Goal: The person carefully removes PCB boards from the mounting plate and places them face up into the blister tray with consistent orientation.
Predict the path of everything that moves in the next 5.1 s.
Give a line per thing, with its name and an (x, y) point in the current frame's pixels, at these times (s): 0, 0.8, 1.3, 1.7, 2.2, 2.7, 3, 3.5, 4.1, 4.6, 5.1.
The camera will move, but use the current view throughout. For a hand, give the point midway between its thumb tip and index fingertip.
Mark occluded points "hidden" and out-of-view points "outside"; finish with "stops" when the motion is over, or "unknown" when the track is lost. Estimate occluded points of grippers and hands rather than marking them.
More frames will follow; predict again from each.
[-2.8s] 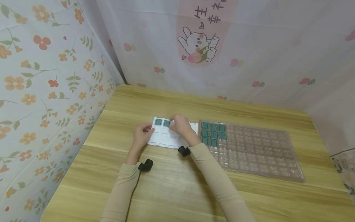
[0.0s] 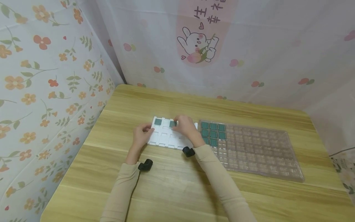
small square green PCB: (172, 124) (178, 127) (181, 130) (185, 132) (192, 135) (197, 136) (201, 138) (209, 140) (217, 142) (221, 143) (221, 143)
right hand: (175, 124) (181, 127) (184, 131) (188, 133) (195, 136) (200, 138) (204, 139) (211, 141) (221, 143) (224, 144) (226, 145)

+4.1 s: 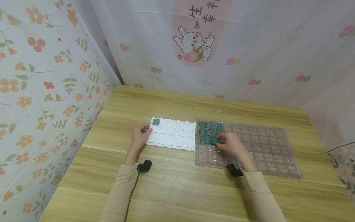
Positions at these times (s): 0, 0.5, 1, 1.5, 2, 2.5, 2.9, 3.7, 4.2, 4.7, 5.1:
right hand: (219, 141) (223, 142) (224, 143) (225, 144) (223, 142) (218, 138) (213, 137) (203, 134) (196, 133) (189, 130) (183, 128)

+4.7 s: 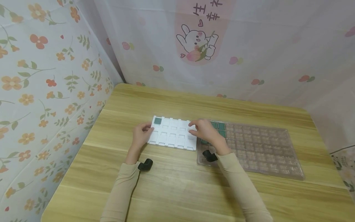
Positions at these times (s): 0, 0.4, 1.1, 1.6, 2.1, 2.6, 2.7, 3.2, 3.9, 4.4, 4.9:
right hand: (191, 129) (185, 128) (173, 126) (168, 125) (165, 123) (162, 121) stops

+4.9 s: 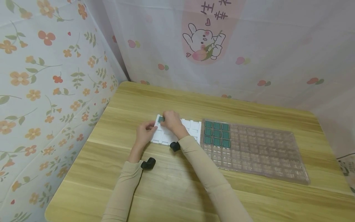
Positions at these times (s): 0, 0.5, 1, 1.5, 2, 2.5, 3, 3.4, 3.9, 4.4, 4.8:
small square green PCB: (161, 120) (163, 121) (166, 121) (167, 123) (170, 125) (177, 126) (183, 129) (188, 131) (193, 134) (202, 137) (210, 143)
right hand: (164, 122) (165, 122) (168, 123) (170, 123) (173, 126) (180, 127) (186, 129) (191, 132) (196, 136) (204, 139) (211, 144)

